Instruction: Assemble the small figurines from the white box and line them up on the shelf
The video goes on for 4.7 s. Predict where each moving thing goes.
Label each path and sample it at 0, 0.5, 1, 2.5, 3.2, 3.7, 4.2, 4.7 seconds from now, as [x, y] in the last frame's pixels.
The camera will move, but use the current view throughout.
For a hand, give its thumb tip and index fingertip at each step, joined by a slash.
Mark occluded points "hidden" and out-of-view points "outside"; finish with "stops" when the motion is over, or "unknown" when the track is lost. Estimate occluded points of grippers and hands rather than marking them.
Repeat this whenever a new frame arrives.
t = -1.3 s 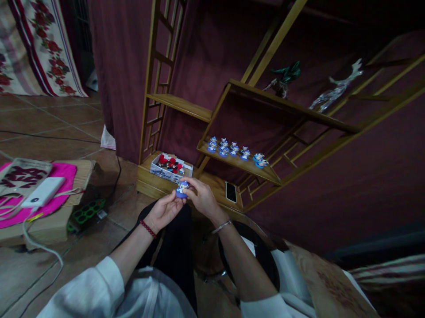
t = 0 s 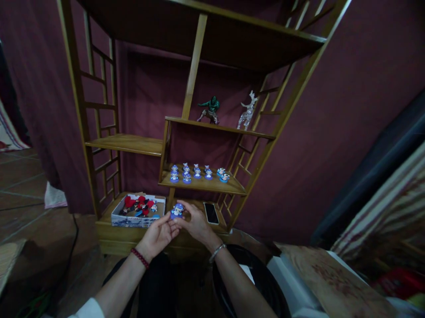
purple figurine on purple base: [177, 211] [199, 192] [203, 184] [200, 179] stops
left hand: [173, 214]/[179, 215] [194, 195]/[199, 197] [202, 192]/[201, 185] [202, 192]/[197, 180] stops
right hand: [176, 219]/[177, 201] [197, 199]/[198, 185] [201, 188]/[202, 178] [199, 183]/[200, 176] stops

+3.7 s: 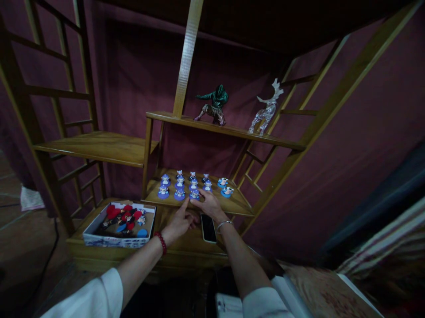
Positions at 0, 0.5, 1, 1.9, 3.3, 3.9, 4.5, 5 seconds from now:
left hand: [194, 217]/[188, 198] [194, 217]/[188, 198] [192, 216]/[189, 199] [190, 221]/[188, 199] [177, 229]/[182, 217] [145, 236]/[149, 235] [125, 233]/[130, 231] [116, 230]/[119, 231]
right hand: [192, 200]/[193, 191] [192, 200]/[194, 191] [193, 200]/[194, 191] [194, 201]/[196, 190] [192, 215]/[191, 212] [148, 234]/[146, 232] [141, 227]/[135, 226] [140, 228]/[136, 227]

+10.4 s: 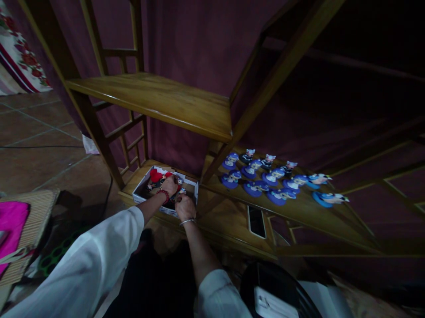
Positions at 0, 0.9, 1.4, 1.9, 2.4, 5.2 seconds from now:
left hand: [178, 181]/[177, 179] [177, 196]/[180, 193] [178, 197]/[179, 196] unknown
right hand: [180, 200]/[177, 199] [182, 197]/[182, 192] [181, 197]/[182, 193] [181, 197]/[184, 193] [182, 198]/[184, 193] [186, 195]/[188, 189]

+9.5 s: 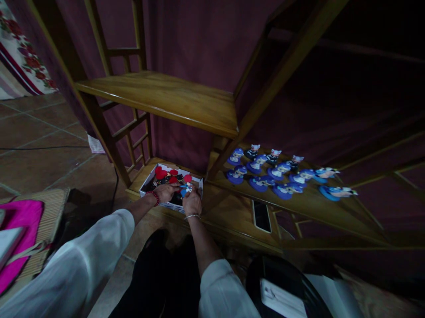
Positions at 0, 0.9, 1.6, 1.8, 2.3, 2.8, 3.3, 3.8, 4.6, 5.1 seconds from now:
white and purple figurine: [189, 187] [190, 193] [194, 207] [193, 216] [191, 256] [192, 292] outside outside outside outside
round light blue base: [183, 192] [181, 188] [179, 212] [182, 218] [175, 248] [164, 301] outside outside outside outside
left hand: [173, 194]/[182, 192] [175, 188]/[178, 187] [174, 210]/[174, 212] [176, 220]/[173, 223] [184, 273]/[181, 269] [163, 292]/[170, 308] outside/[189, 311] outside outside outside
right hand: [190, 193]/[190, 187] [191, 193]/[191, 187] [189, 208]/[193, 199] unknown

